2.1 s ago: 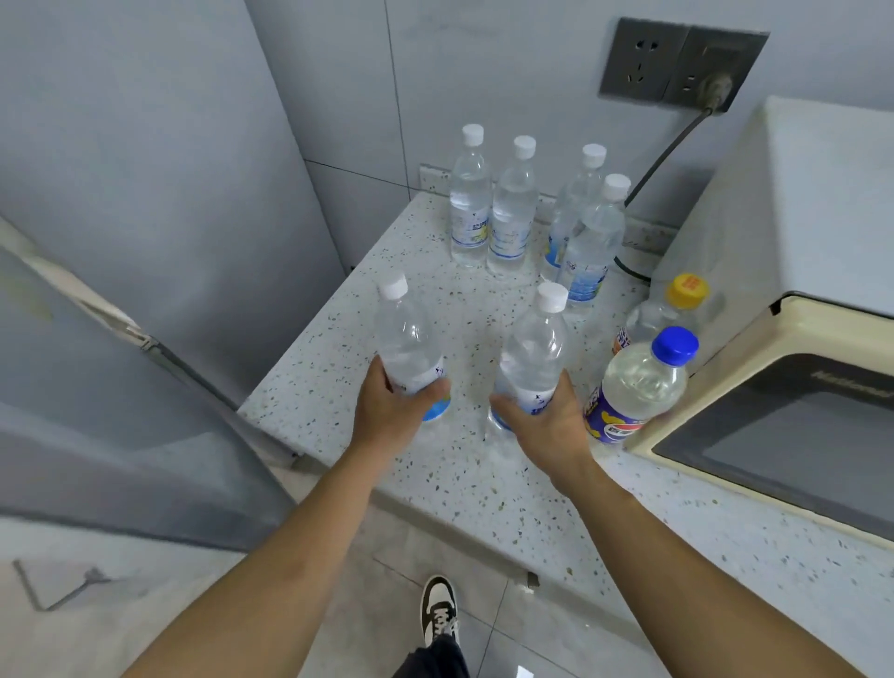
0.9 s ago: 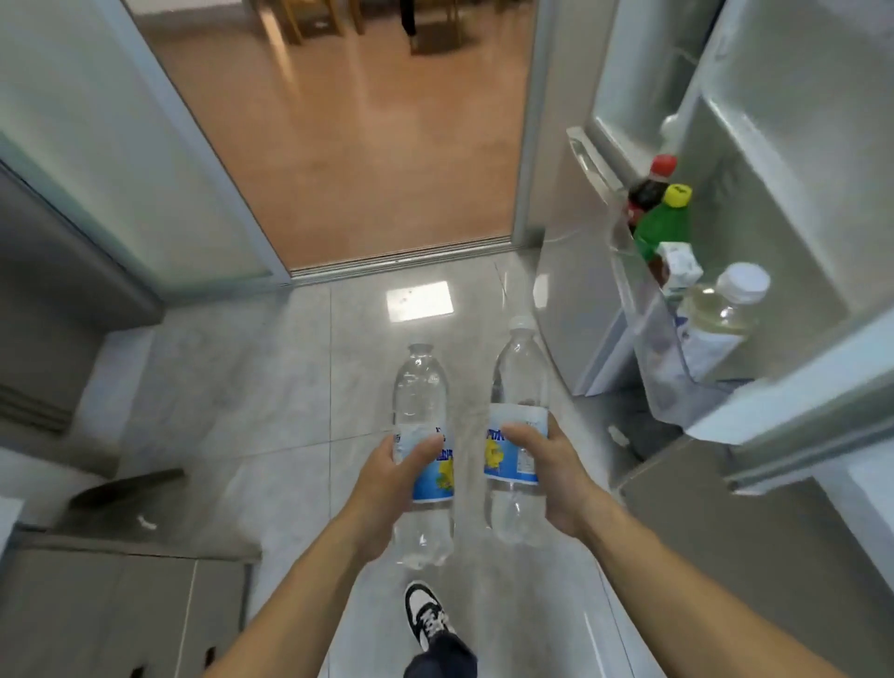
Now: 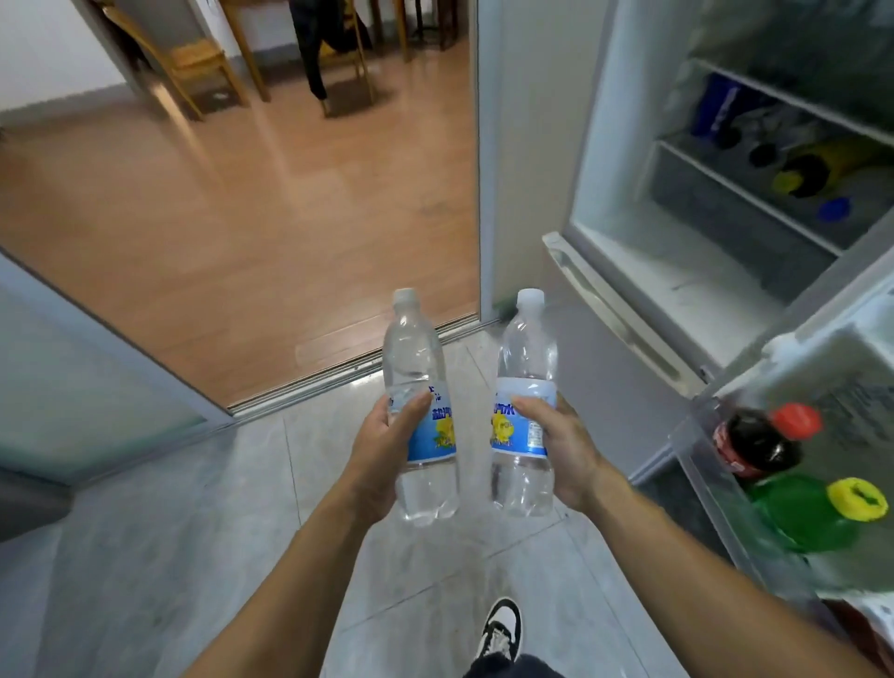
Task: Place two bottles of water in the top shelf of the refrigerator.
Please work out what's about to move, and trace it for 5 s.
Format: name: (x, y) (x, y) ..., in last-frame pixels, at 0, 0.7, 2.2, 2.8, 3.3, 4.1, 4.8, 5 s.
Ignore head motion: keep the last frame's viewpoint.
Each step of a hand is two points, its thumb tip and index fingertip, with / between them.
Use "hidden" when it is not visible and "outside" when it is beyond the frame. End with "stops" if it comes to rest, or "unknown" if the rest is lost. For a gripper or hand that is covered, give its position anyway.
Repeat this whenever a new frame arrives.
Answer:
clear water bottle with blue label: (420, 412) (591, 150) outside outside outside hidden hidden hidden
clear water bottle with blue label: (524, 405) (666, 171) outside outside outside outside hidden hidden
left hand: (428, 394)/(428, 392) (608, 162)/(604, 160) outside (812, 8)/outside (789, 15)/(795, 6) (701, 273)/(654, 280) (504, 430)/(509, 427) (544, 498)/(547, 496)
right hand: (509, 402)/(507, 394) (650, 177)/(671, 185) outside outside (885, 73)/outside (683, 351)/(641, 376) (338, 664)/(333, 646) (304, 647)/(305, 633)

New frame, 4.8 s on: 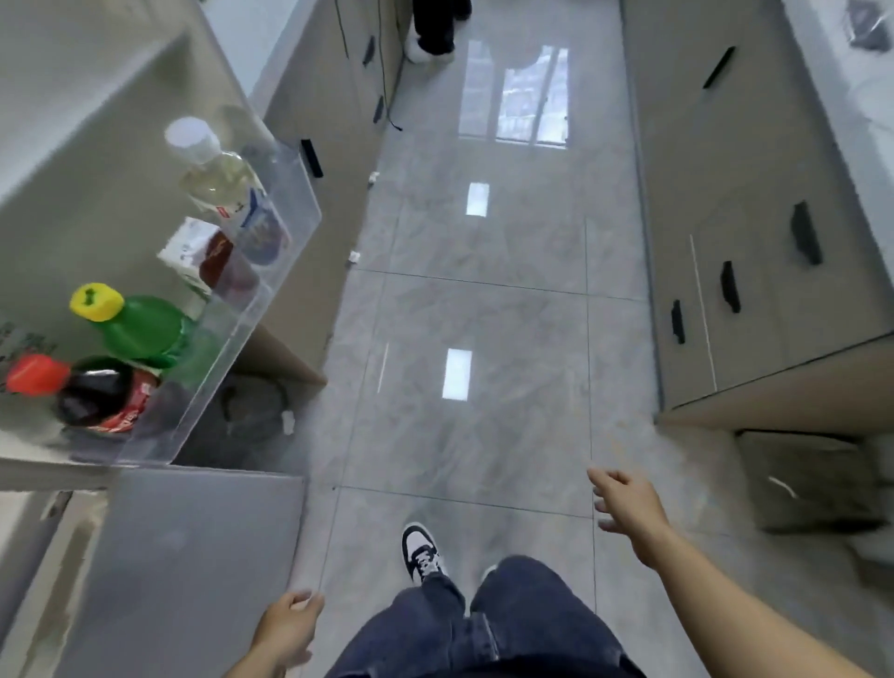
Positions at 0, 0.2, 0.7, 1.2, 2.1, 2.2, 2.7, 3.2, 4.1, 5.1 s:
clear water bottle with pale label: hidden hidden hidden hidden outside outside outside outside (93, 34) (186, 79)
clear water bottle with blue label: hidden hidden hidden outside outside outside outside (5, 19) (131, 44) (210, 96)
left hand: (320, 602)/(311, 603) (339, 497)/(335, 498) (402, 319)/(398, 324) (374, 296)/(376, 302) (179, 11)/(173, 6) outside outside outside outside (193, 4)/(169, 32)
right hand: (587, 472)/(589, 488) (616, 503)/(614, 514) (632, 365)/(631, 378) (528, 163)/(533, 173) outside outside outside outside outside (208, 31)/(187, 26)

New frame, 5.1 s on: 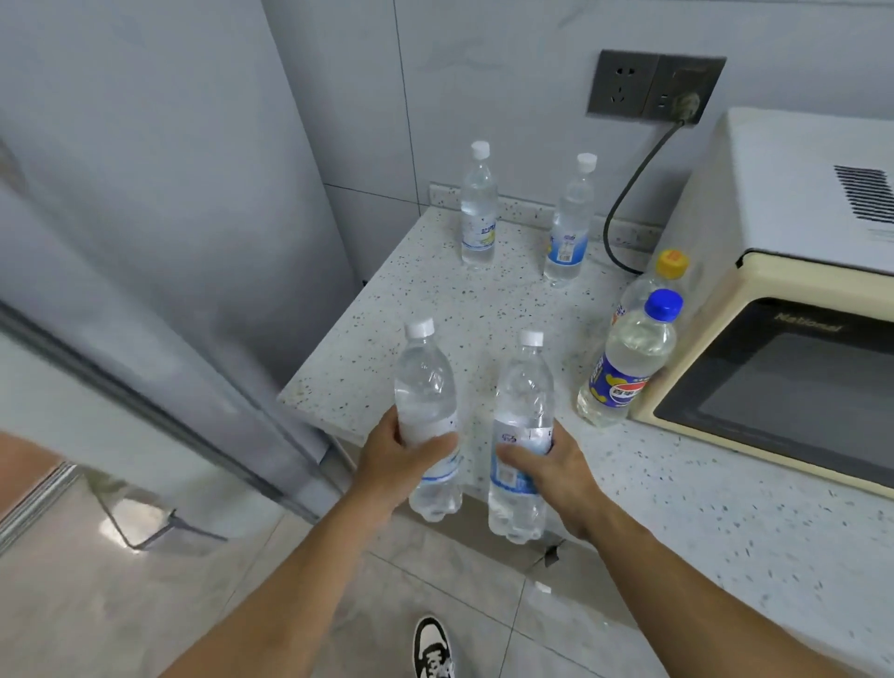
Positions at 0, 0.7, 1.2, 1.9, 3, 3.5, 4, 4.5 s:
clear water bottle with pale label: (427, 422) outside outside outside outside outside (16, 52) (12, 49)
clear water bottle with blue label: (521, 439) (275, 663) outside outside (20, 73) (57, 57) (71, 62) (73, 60)
left hand: (456, 439)/(435, 410) outside outside outside outside outside (24, 81)/(15, 65) (15, 105)/(30, 82)
right hand: (496, 451)/(513, 425) outside outside outside outside outside/(36, 21) (32, 78)/(63, 60) (45, 82)/(68, 65)

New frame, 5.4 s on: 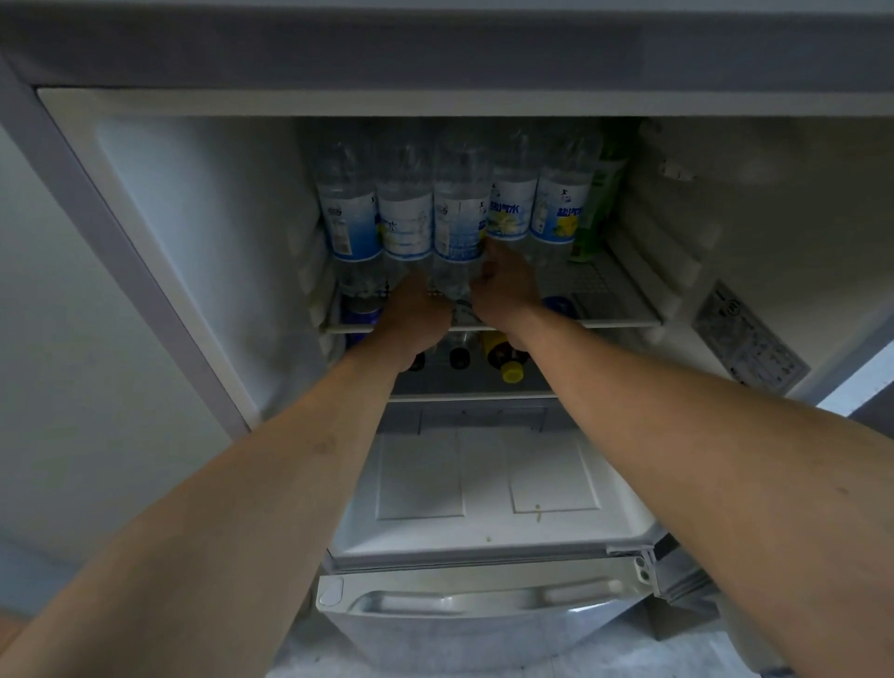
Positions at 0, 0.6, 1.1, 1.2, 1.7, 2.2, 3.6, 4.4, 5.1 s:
left hand: (447, 291)/(456, 287) (427, 282)/(410, 245) (503, 326)/(508, 332) (544, 360)/(556, 371) outside outside outside outside outside
right hand: (477, 283)/(469, 240) (465, 277)/(470, 239) (543, 352)/(541, 351) (596, 390)/(593, 393) outside outside outside outside outside

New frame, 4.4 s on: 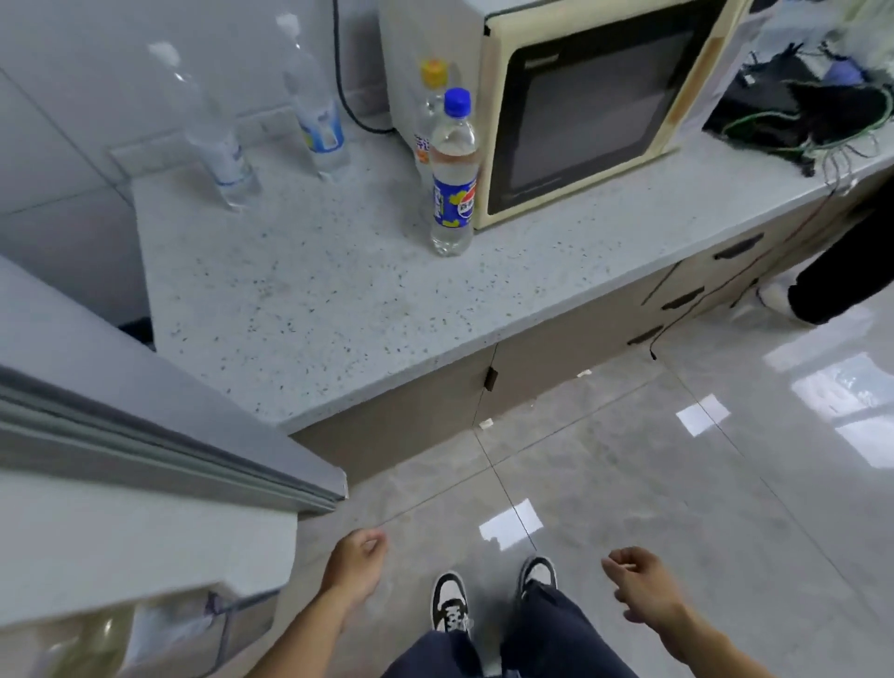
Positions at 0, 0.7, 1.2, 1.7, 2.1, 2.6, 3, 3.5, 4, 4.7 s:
clear water bottle with pale label: (212, 136) (212, 136) (212, 136) (212, 136) (226, 139) (305, 246) (328, 256) (312, 273) (351, 402) outside
clear water bottle with blue label: (314, 103) (314, 103) (314, 103) (314, 103) (311, 118) (381, 207) (395, 229) (390, 237) (407, 313) outside
left hand: (381, 538)/(385, 540) (414, 418)/(423, 436) (279, 172)/(261, 165) (198, 57)/(147, 23) (210, 93)/(207, 92) (279, 168)/(270, 161) (333, 201)/(296, 193) (369, 266)/(319, 255) (401, 368)/(354, 384) outside
right hand: (607, 568)/(611, 579) (491, 346)/(488, 346) (341, 135)/(340, 128) (276, 38)/(261, 1) (293, 77)/(275, 67) (360, 158)/(351, 142) (388, 209)/(383, 171) (390, 268)/(392, 219) (420, 338)/(406, 323) outside

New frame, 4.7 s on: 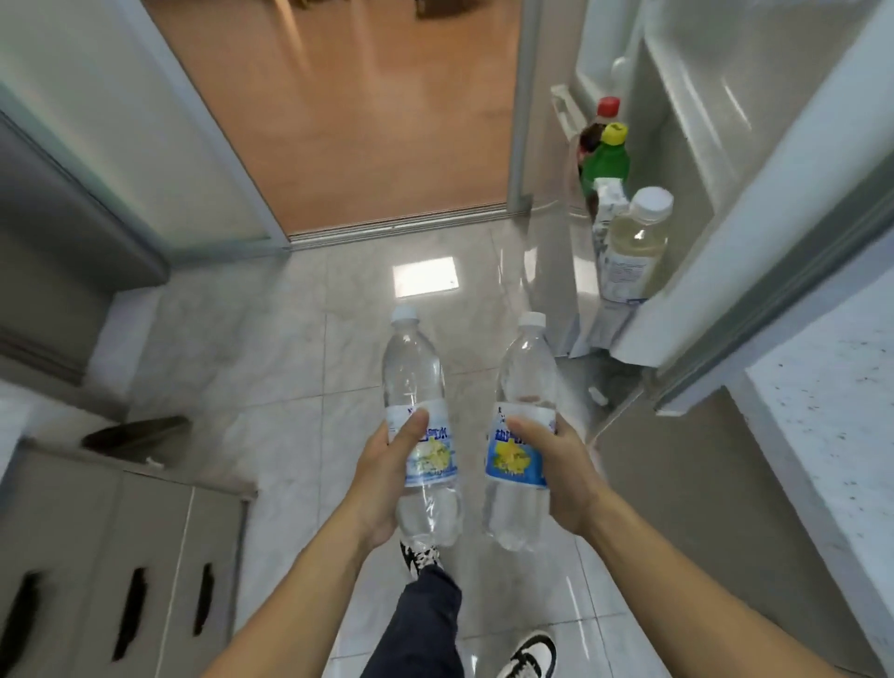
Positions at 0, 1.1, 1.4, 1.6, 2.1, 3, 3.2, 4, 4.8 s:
clear water bottle with pale label: (420, 431) (320, 175) (356, 118) (387, 105) (481, 20) outside outside outside outside
clear water bottle with blue label: (521, 433) (385, 179) (416, 127) (439, 111) (509, 35) outside outside outside outside
left hand: (428, 416)/(437, 422) (318, 157)/(332, 173) (359, 102)/(369, 117) (391, 94)/(396, 104) (483, 8)/(492, 20) outside outside outside outside
right hand: (498, 427)/(506, 413) (364, 168)/(378, 175) (400, 116)/(410, 123) (423, 99)/(437, 109) (494, 17)/(520, 37) outside outside outside outside

